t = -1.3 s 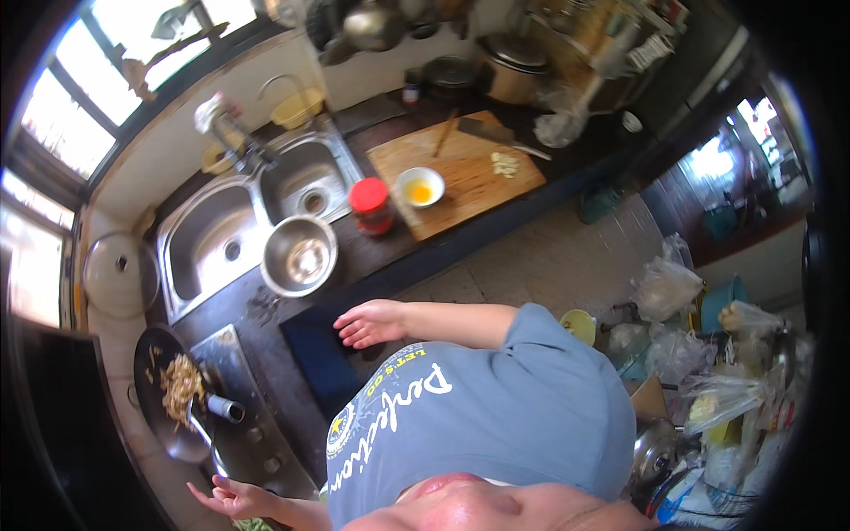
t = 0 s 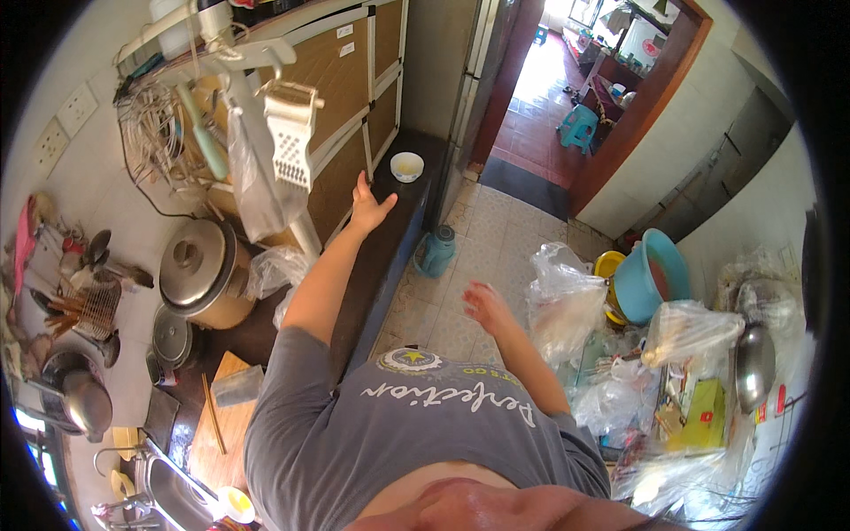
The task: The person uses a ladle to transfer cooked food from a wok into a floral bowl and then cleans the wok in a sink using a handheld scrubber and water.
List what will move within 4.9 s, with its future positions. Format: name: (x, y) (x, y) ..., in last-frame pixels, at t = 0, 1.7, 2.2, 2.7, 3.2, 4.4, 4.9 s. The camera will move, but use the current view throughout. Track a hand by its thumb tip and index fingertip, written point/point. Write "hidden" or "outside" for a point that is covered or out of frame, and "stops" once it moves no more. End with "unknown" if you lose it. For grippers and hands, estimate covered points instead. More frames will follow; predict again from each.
white bowl with pink floral pattern: hidden (322, 150) (323, 157) (325, 164) (327, 172) (448, 141) (440, 154)
framed brown mesh cabinet door: (337, 192) (337, 192) (337, 192) (337, 192) (358, 255) (428, 85) hidden
left hand: (395, 199)/(360, 173) (449, 305)/(441, 308) (465, 269)/(469, 271) (458, 257)/(474, 264) (438, 274)/(430, 311) (466, 173)/(443, 189) (509, 165)/(476, 191)
right hand: (474, 291)/(472, 283) (368, 214)/(374, 218) (275, 130)/(275, 137) (277, 123)/(276, 129) (346, 168)/(355, 171) (447, 122)/(420, 141) (426, 127)/(413, 147)

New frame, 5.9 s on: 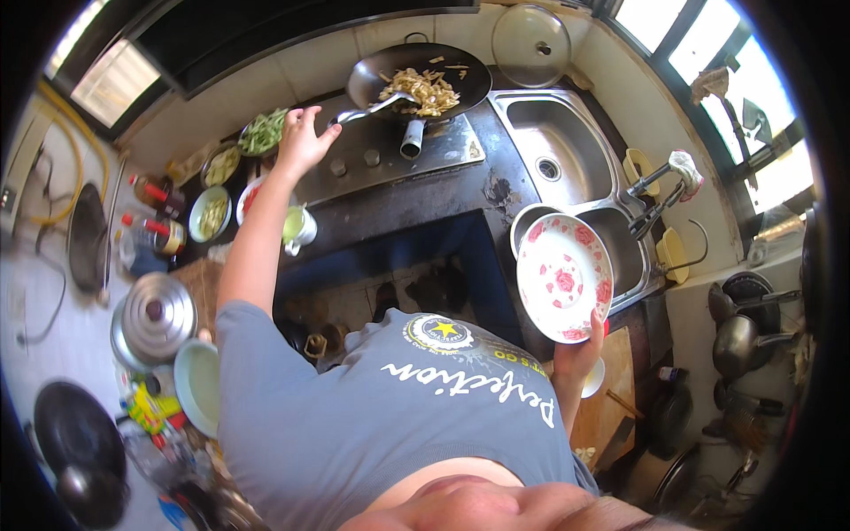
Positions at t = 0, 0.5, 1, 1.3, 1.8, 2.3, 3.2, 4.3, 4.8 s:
white bowl with pink floral pattern: (564, 277) (525, 239) (528, 212) (519, 204) (498, 183) (500, 180) (458, 116) (434, 93) (445, 91)
long-handled metal ladle: (373, 108) (388, 106) (406, 97) (413, 78) (398, 74) (387, 94) (376, 81) (413, 29) (426, 18)
left hand: (342, 128)/(320, 110) (367, 107)/(360, 126) (380, 77)/(381, 76) (386, 74)/(384, 72) (373, 62)/(374, 62) (358, 100)/(358, 98) (336, 108)/(340, 89) (387, 9)/(395, 10) (408, 10)/(394, 5)
right hand: (598, 314)/(591, 291) (552, 269)/(550, 254) (563, 232)/(557, 224) (552, 221)/(549, 216) (531, 200)/(525, 196) (532, 198)/(527, 196) (482, 117)/(479, 126) (458, 101)/(451, 103) (472, 100)/(463, 103)

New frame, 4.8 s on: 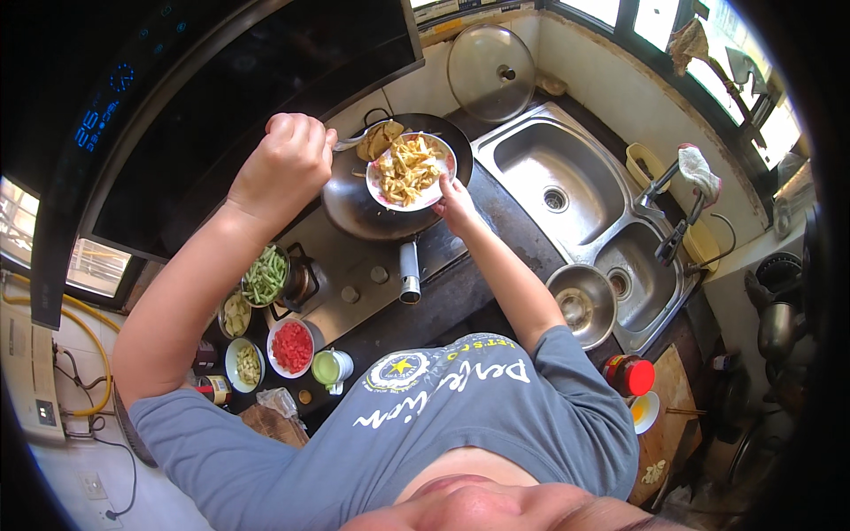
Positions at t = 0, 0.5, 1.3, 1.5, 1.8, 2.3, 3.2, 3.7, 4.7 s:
white bowl with pink floral pattern: (410, 173) (414, 179) (428, 178) (448, 184) (480, 201) (481, 203) (452, 204) (408, 175) (419, 178)
long-handled metal ladle: (351, 141) (361, 156) (341, 150) (316, 158) (318, 172) (329, 201) (341, 187) (306, 188) (353, 143)
left hand: (324, 138)/(304, 140) (328, 160)/(309, 155) (263, 178)/(290, 154) (272, 174)/(280, 163) (292, 172)/(293, 174) (290, 195)/(302, 191) (316, 232)/(313, 209) (254, 238)/(261, 205) (285, 147)/(308, 129)
right hand: (442, 173)/(434, 177) (448, 177)/(438, 182) (463, 181)/(452, 185) (481, 191)/(471, 193) (516, 213)/(505, 208) (521, 217)/(508, 214) (491, 210)/(477, 212) (444, 172)/(430, 176) (457, 176)/(441, 181)

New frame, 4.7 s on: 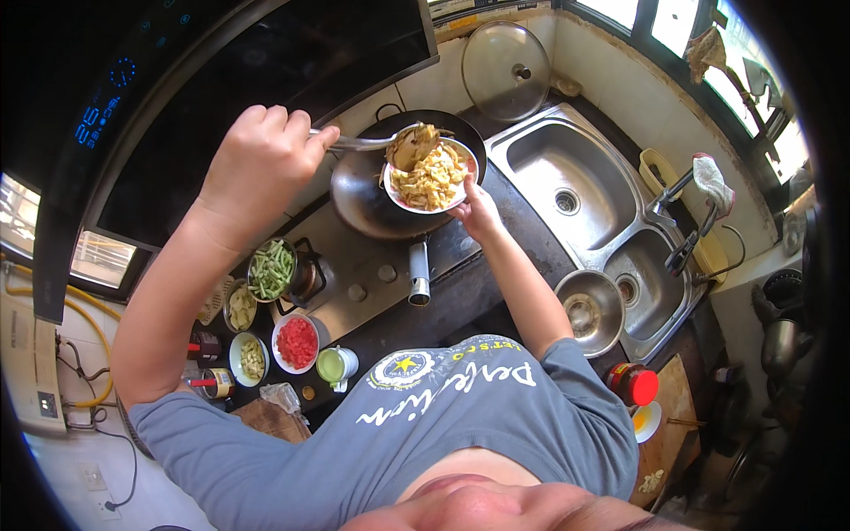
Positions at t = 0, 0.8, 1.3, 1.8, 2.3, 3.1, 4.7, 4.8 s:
white bowl with pink floral pattern: (430, 177) (446, 175) (512, 197) (505, 203) (503, 200) (494, 203) (430, 183) (431, 182)
long-handled metal ladle: (365, 143) (330, 143) (331, 169) (348, 144) (362, 153) (380, 180) (331, 134) (345, 132)
left hand: (293, 146)/(318, 128) (236, 181)/(265, 145) (302, 169)/(307, 169) (330, 145)/(328, 148) (332, 150)/(335, 152) (357, 215)/(355, 194) (242, 130)/(280, 114) (255, 139)/(289, 118)
right hand: (469, 177)/(452, 181) (486, 181)/(468, 182) (549, 214)/(533, 209) (547, 221)/(531, 215) (548, 218)/(530, 212) (536, 217)/(520, 213) (466, 181)/(453, 183) (468, 182)/(455, 184)

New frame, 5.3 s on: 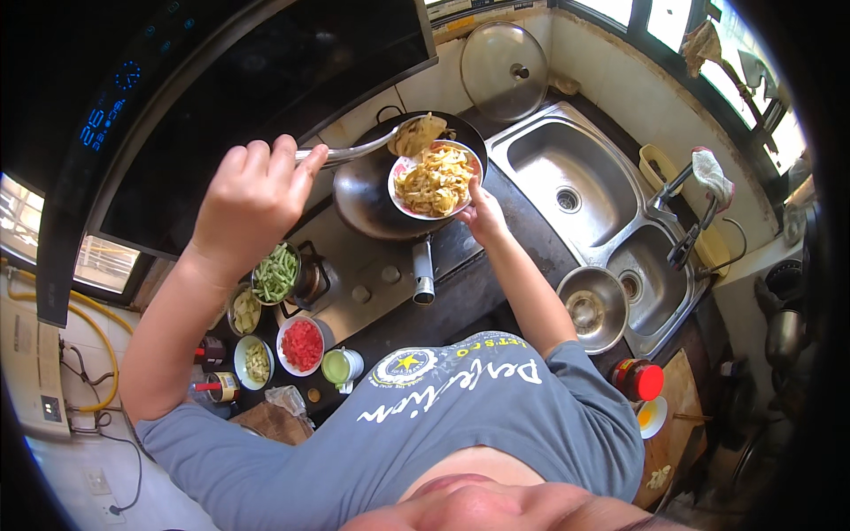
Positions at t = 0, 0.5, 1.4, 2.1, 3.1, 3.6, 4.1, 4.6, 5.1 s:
white bowl with pink floral pattern: (434, 179) (465, 181) (528, 211) (532, 221) (503, 209) (514, 211) (498, 215) (435, 187) (436, 185)
long-handled metal ladle: (359, 150) (322, 135) (378, 133) (380, 143) (369, 166) (362, 198) (383, 178) (320, 188) (333, 163)
left hand: (287, 168)/(312, 144) (267, 165)/(281, 144) (366, 135)/(360, 139) (369, 140)/(364, 141) (326, 170)/(341, 160) (321, 212)/(335, 196) (354, 214)/(354, 192) (259, 235)/(269, 202) (260, 174)/(285, 155)
right hand: (476, 179)/(458, 184) (506, 189)/(486, 190) (570, 228)/(551, 223) (574, 237)/(555, 231) (549, 224)/(531, 219) (559, 227)/(540, 221) (542, 228)/(524, 224) (477, 189)/(460, 189) (476, 188)/(460, 189)

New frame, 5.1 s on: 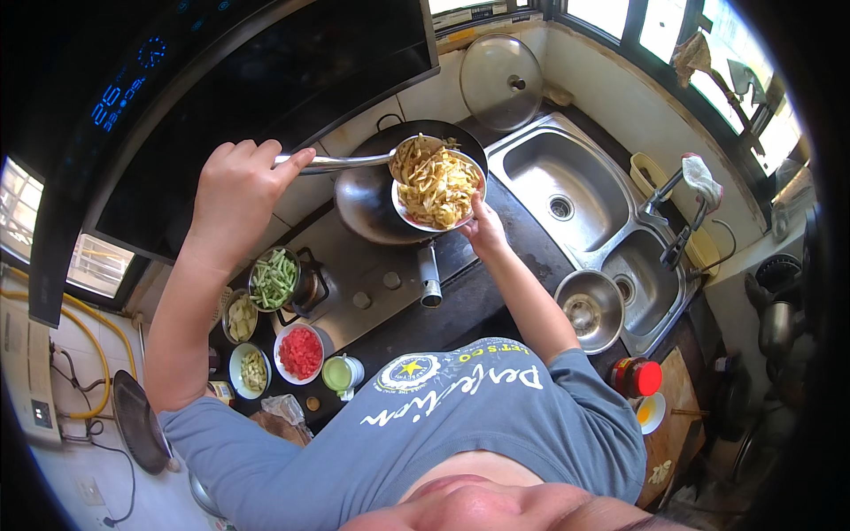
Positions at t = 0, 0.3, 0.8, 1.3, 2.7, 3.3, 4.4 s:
white bowl with pink floral pattern: (438, 191) (446, 189) (452, 187) (494, 198) (559, 239) (554, 238) (534, 220)
long-handled metal ladle: (352, 162) (363, 157) (366, 173) (330, 166) (404, 152) (413, 146) (356, 205)
left hand: (277, 170)/(304, 152) (281, 176)/(308, 154) (274, 207)/(304, 178) (272, 200)/(284, 170) (393, 152)/(387, 151) (399, 151)/(392, 152) (307, 205)/(323, 192)
right hand: (479, 193)/(462, 195) (488, 194)/(469, 194) (495, 194)/(476, 193) (537, 210)/(517, 204) (600, 260)/(582, 248) (596, 260)/(578, 249) (577, 237)/(559, 228)

